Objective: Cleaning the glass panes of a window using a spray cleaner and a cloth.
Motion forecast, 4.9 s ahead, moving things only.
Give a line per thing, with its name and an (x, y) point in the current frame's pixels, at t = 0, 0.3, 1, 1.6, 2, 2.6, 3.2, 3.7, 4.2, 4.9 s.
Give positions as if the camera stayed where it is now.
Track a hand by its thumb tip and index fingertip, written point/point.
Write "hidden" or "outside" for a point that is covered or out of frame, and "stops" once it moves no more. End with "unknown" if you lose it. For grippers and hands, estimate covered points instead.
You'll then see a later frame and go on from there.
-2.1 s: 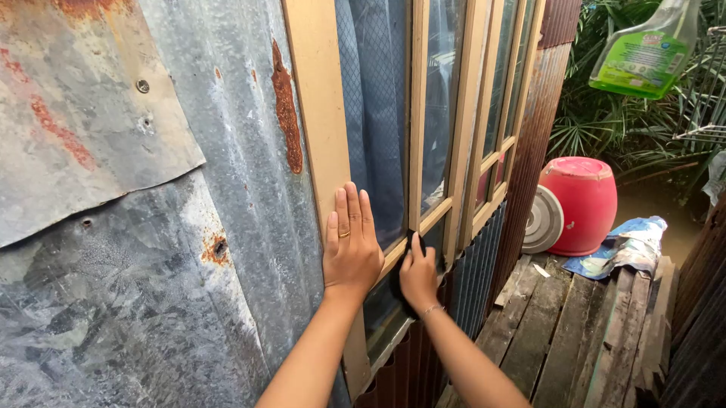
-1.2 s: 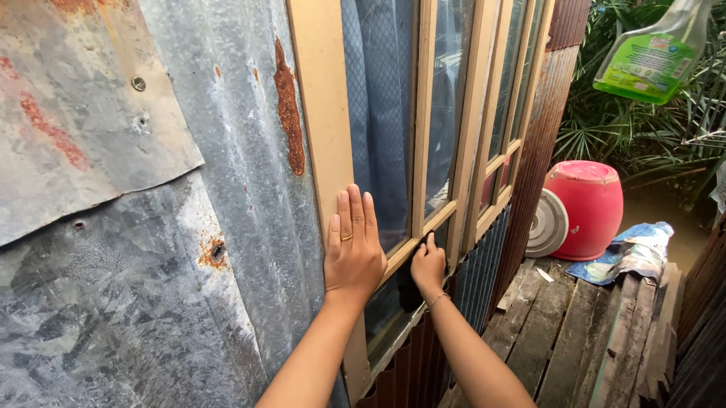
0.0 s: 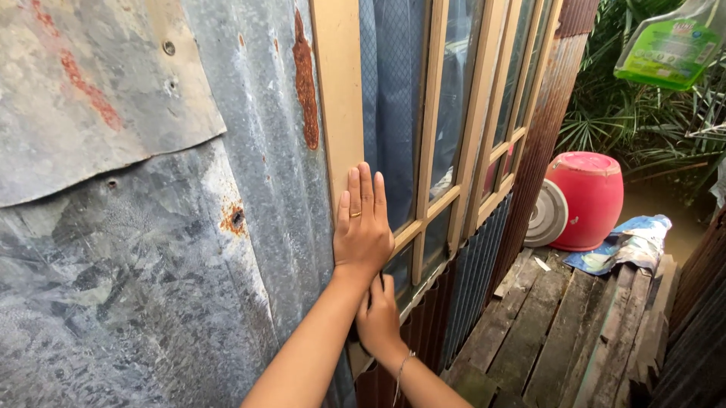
black cloth: (361, 317) (359, 331) (342, 347) (337, 352) (337, 367) (334, 373) (332, 369) (336, 337) (364, 249) (361, 223)
left hand: (374, 209)/(372, 171) (378, 215)/(381, 181) (375, 222)/(375, 189) (374, 229)/(378, 195) (374, 232)/(379, 199) (373, 234)/(379, 199) (361, 236)/(361, 201) (358, 234)/(357, 199) (346, 223)/(342, 182) (348, 216)/(341, 176)
right hand: (364, 290)/(367, 268) (373, 278)/(389, 252) (352, 289)/(370, 268) (360, 304)/(379, 284) (360, 325)/(379, 304) (359, 334)/(377, 312) (351, 333)/(370, 308) (347, 284)/(356, 260) (357, 254)/(373, 223) (363, 244)/(370, 215)

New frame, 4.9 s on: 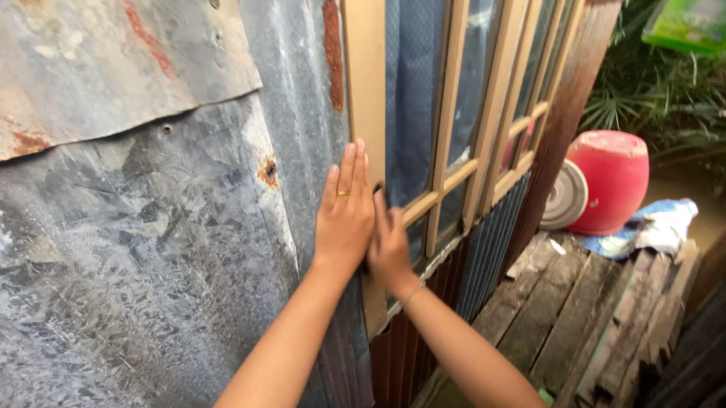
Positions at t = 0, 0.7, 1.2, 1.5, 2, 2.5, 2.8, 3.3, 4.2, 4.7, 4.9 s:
black cloth: (378, 198) (388, 199) (430, 194) (408, 174) (419, 169) (419, 163) (428, 162) (429, 164) (426, 148) (448, 137) (457, 151)
left hand: (366, 191)/(360, 151) (369, 184)/(361, 151) (398, 164)/(391, 134) (399, 164)/(390, 137) (400, 162)/(389, 135) (394, 166)/(382, 139) (396, 165)/(384, 138) (396, 173)/(382, 147) (396, 174)/(379, 148) (405, 171)/(389, 144) (407, 169)/(391, 142)
right hand: (380, 219)/(387, 191) (392, 196)/(399, 166) (435, 171)/(448, 148) (406, 173)/(410, 147) (416, 158)/(419, 133) (418, 157)/(418, 133) (431, 149)/(441, 120) (431, 155)/(436, 127) (423, 152)/(419, 131) (439, 129)/(439, 107) (446, 129)/(452, 105)

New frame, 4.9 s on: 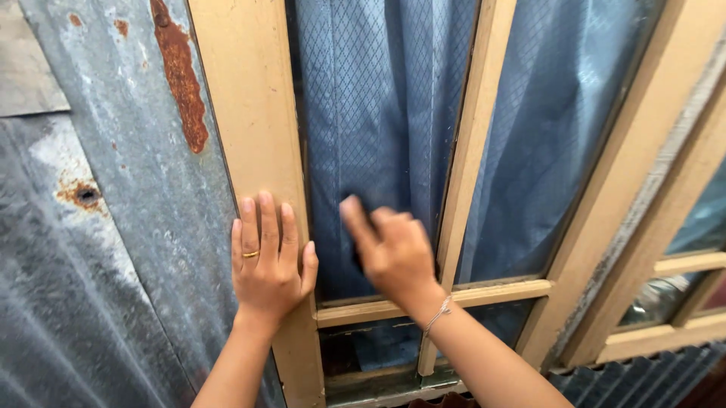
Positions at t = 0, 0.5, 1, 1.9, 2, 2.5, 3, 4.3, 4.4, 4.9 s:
black cloth: (358, 252) (369, 225) (388, 217) (389, 216) (389, 216) (398, 213) (412, 211) (444, 214) (442, 212) (472, 195)
left hand: (307, 242)/(285, 202) (305, 235)/(277, 201) (308, 234)/(276, 201) (309, 238)/(279, 210) (309, 238)/(280, 209) (322, 253)/(303, 216) (354, 255)/(330, 225) (375, 251)/(346, 226) (374, 252)/(344, 226) (357, 264)/(331, 245)
right hand: (374, 216)/(367, 189) (377, 231)/(344, 202) (393, 226)/(365, 194) (397, 224)/(367, 194) (397, 224)/(368, 194) (408, 228)/(381, 200) (420, 225)/(396, 197) (440, 222)/(419, 195) (443, 225)/(422, 196) (443, 230)/(423, 213)

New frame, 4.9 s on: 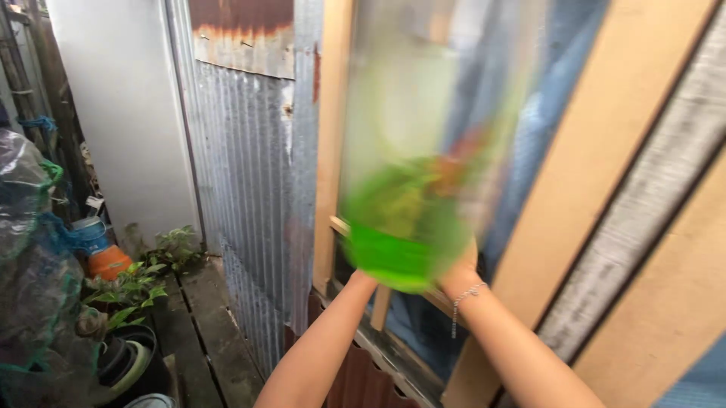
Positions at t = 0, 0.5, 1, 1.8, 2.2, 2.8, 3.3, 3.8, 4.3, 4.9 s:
black cloth: (460, 210) (493, 216) (528, 220) (522, 227) (511, 219) (507, 205) (525, 214) (522, 207) (518, 204) (508, 224)
left hand: (400, 230)/(396, 209) (461, 246)/(439, 220) (499, 252)/(483, 220) (509, 273)/(484, 232) (503, 265)/(484, 228) (474, 247)/(461, 227) (499, 257)/(475, 231) (497, 252)/(470, 226) (529, 271)/(484, 238) (489, 263)/(479, 239)
right hand: (436, 227)/(429, 206) (488, 246)/(489, 207) (524, 239)/(522, 209) (504, 236)/(511, 216) (494, 233)/(502, 209) (491, 234)/(501, 201) (503, 238)/(518, 207) (507, 228)/(516, 203) (508, 229)/(513, 204) (492, 261)/(511, 223)

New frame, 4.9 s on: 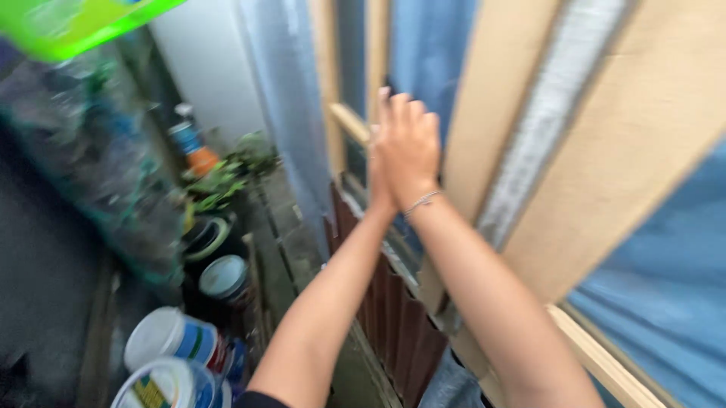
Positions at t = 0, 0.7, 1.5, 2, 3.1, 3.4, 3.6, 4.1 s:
black cloth: (391, 91) (466, 178) outside outside outside outside outside outside
left hand: (415, 145)/(408, 123) (450, 167)/(420, 129) (585, 270)/(549, 208) outside/(719, 359) outside outside outside outside
right hand: (380, 129)/(391, 88) (438, 168)/(423, 133) (696, 382)/outside outside outside outside outside outside

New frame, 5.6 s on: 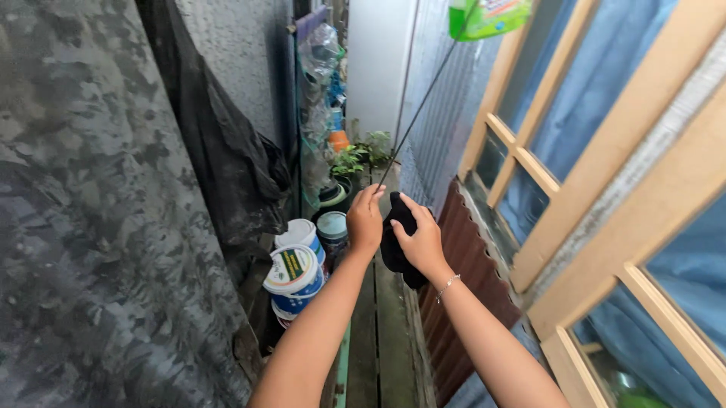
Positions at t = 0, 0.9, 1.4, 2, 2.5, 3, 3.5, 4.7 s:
black cloth: (400, 244) (367, 188) (356, 140) (321, 116) (317, 110) (314, 116) (304, 99) (304, 100)
thin dark fishing rod: (383, 179) (359, 124) (342, 117) (314, 125) (312, 124) (315, 127) (311, 129) (313, 140)
left hand: (376, 193)/(380, 186) (358, 117)/(358, 102) (333, 145)/(329, 126) (321, 137)/(307, 123) (319, 139)/(309, 125) (317, 143)/(308, 127) (310, 143)/(298, 128) (326, 172)/(309, 160)
right hand: (395, 223)/(402, 194) (352, 167)/(348, 146) (346, 129)/(338, 101) (311, 107)/(301, 78) (307, 97)/(301, 71) (304, 100)/(306, 74) (296, 80)/(292, 65) (295, 89)/(287, 69)

